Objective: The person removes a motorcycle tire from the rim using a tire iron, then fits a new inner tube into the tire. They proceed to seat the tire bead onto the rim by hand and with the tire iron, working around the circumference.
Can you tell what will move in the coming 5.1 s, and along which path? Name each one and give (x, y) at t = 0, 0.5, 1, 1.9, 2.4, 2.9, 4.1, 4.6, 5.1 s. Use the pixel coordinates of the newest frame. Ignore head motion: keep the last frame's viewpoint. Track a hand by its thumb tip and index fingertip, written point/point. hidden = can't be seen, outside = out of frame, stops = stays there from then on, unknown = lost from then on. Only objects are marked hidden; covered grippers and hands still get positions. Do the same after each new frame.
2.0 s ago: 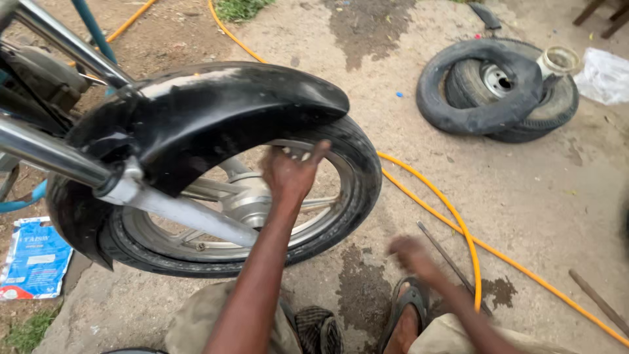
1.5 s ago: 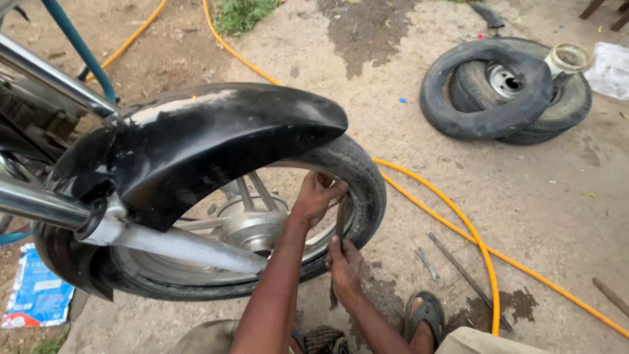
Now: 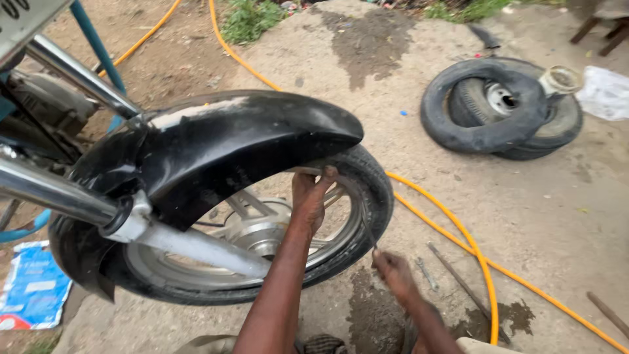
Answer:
steel tire iron: (371, 239) (339, 256) (379, 246) (366, 261) (338, 263) (443, 230) (345, 268) (423, 216) (367, 269)
left hand: (338, 174)/(331, 167) (363, 196)/(342, 188) (363, 190)/(341, 183) (333, 178)/(300, 172) (373, 200)/(361, 177) (371, 205)/(361, 188) (367, 197)/(349, 169) (360, 196)/(346, 177) (349, 184)/(345, 175)
right hand: (373, 249)/(372, 263) (343, 239)/(338, 253) (379, 264)/(380, 282) (370, 271)/(365, 282) (338, 262)/(332, 272) (473, 260)/(465, 253) (347, 272)/(338, 285) (457, 227)/(455, 231) (373, 289)/(372, 302)

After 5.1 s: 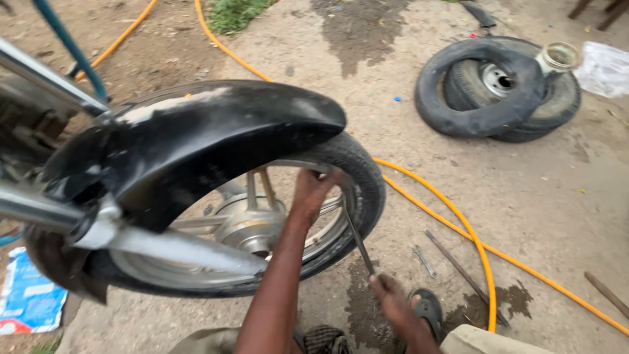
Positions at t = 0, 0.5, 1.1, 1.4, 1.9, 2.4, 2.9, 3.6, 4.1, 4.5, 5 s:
steel tire iron: (366, 259) (337, 265) (363, 261) (423, 208) (373, 288) (456, 261) (400, 241) (322, 282) (221, 260) (275, 253) (370, 344)
motorcycle front wheel with tire: (244, 216) (247, 219) (246, 217) (243, 217) (245, 217) (246, 210) (241, 211) (271, 192) (273, 191) (280, 183) (278, 195)
left hand: (343, 174)/(338, 164) (361, 192)/(349, 182) (366, 195)/(344, 183) (363, 192)/(339, 185) (361, 184)/(342, 183) (373, 210)/(346, 200) (366, 211)/(342, 207) (380, 204)/(354, 197) (359, 217)/(331, 213) (388, 190)/(360, 188) (379, 155)/(367, 156)
right hand: (372, 279)/(371, 292) (329, 284)/(324, 295) (363, 288)/(362, 305) (452, 218)/(463, 227) (394, 314)/(404, 320) (483, 268)/(485, 258) (436, 281)/(433, 253) (364, 304)/(349, 278) (266, 282)/(257, 259) (318, 274)/(313, 254) (318, 287)/(318, 269)

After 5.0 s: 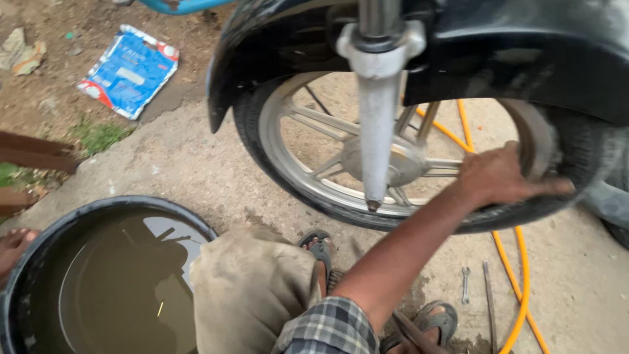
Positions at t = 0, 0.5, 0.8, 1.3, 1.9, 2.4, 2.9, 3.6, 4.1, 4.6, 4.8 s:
steel tire iron: (413, 332) (313, 227) (315, 226) (512, 339) (469, 278) (406, 231) (394, 218) (458, 255) (478, 243) (392, 233) (390, 236)
motorcycle front wheel with tire: (403, 146) (403, 155) (405, 153) (369, 153) (356, 133) (356, 137) (355, 137) (352, 133) (351, 130) (362, 139) (352, 144)
left hand: (573, 182)/(528, 171) (575, 193)/(530, 172) (572, 199)/(533, 171) (531, 170)/(504, 158) (491, 170)/(466, 146) (489, 176)/(467, 151) (488, 179)/(463, 154) (486, 172)/(457, 148) (492, 156)/(457, 131) (473, 184)/(460, 167) (478, 201)/(467, 170)
right hand: (391, 253)/(397, 236) (509, 153)/(540, 148) (433, 176)/(451, 166) outside (448, 298)/(448, 281) (386, 246)/(375, 258) (375, 229)/(363, 240) (454, 291)/(445, 305) (501, 267)/(492, 264) (377, 246)/(364, 256) (371, 247)/(360, 254)

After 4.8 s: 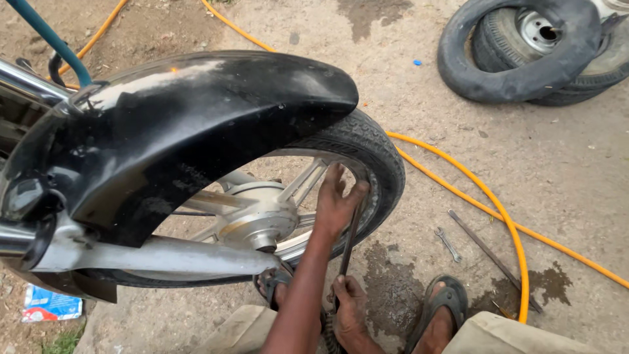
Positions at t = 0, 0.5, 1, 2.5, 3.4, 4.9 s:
steel tire iron: (348, 251) (351, 243) (450, 192) (406, 224) (358, 267) (390, 273)
left hand: (368, 184)/(345, 163) (373, 180)/(365, 165) (374, 175)/(367, 164) (196, 121)/(200, 99) (358, 214)/(347, 202) (381, 201)/(367, 180)
right hand: (338, 273)/(334, 285) (340, 266)/(334, 282) (492, 202)/(512, 215) (446, 273)/(441, 236) (361, 312)/(364, 296) (406, 297)/(410, 326)

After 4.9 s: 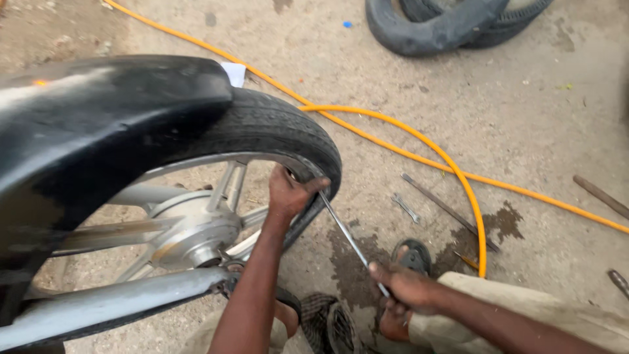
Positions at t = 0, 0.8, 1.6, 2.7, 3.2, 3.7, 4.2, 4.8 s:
steel tire iron: (354, 246) (370, 241) (396, 183) (395, 227) (406, 217) (343, 226) (311, 231) (298, 235)
motorcycle front wheel with tire: (187, 224) (191, 213) (178, 210) (192, 209) (194, 206) (193, 206) (197, 223) (195, 230)
left hand: (325, 180)/(309, 161) (322, 164)/(304, 146) (304, 116)/(290, 112) (303, 174)/(285, 141) (305, 167)/(293, 130) (304, 142)/(305, 132) (321, 171)/(321, 150) (323, 178)/(312, 150)
right hand: (372, 266)/(381, 292) (399, 243)/(410, 245) (446, 222)/(437, 194) (424, 263)/(418, 248) (412, 264)/(408, 260) (349, 275)/(351, 275) (299, 253)/(296, 259) (298, 252)/(281, 267)

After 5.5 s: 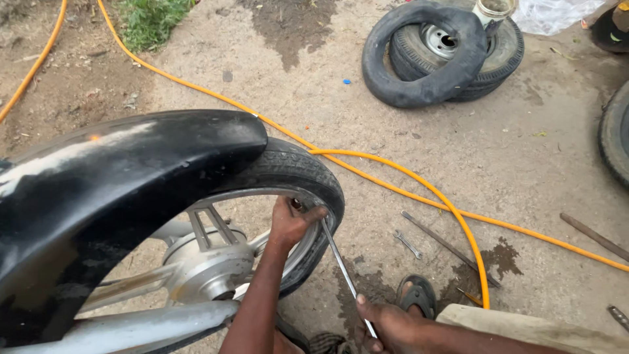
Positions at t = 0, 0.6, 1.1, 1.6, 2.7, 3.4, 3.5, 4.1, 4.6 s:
steel tire iron: (348, 280) (372, 265) (387, 244) (369, 223) (369, 212) (318, 258) (307, 260) (292, 262) (286, 254)
motorcycle front wheel with tire: (201, 264) (205, 267) (205, 262) (200, 256) (186, 262) (199, 254) stops
left hand: (325, 211)/(310, 189) (333, 210)/(311, 187) (333, 204)/(310, 186) (329, 190)/(314, 185) (318, 159)/(293, 148) (317, 241)/(320, 244) (314, 239)/(319, 246) (320, 226)/(320, 243) (316, 225)/(298, 228)
right hand: (359, 295)/(361, 336) (396, 286)/(406, 314) (419, 253)/(433, 269) (394, 217)/(403, 216) (421, 252)/(410, 221) (340, 352)/(338, 322) (331, 346)/(326, 325) (307, 306)/(304, 307) (279, 316)/(265, 332)

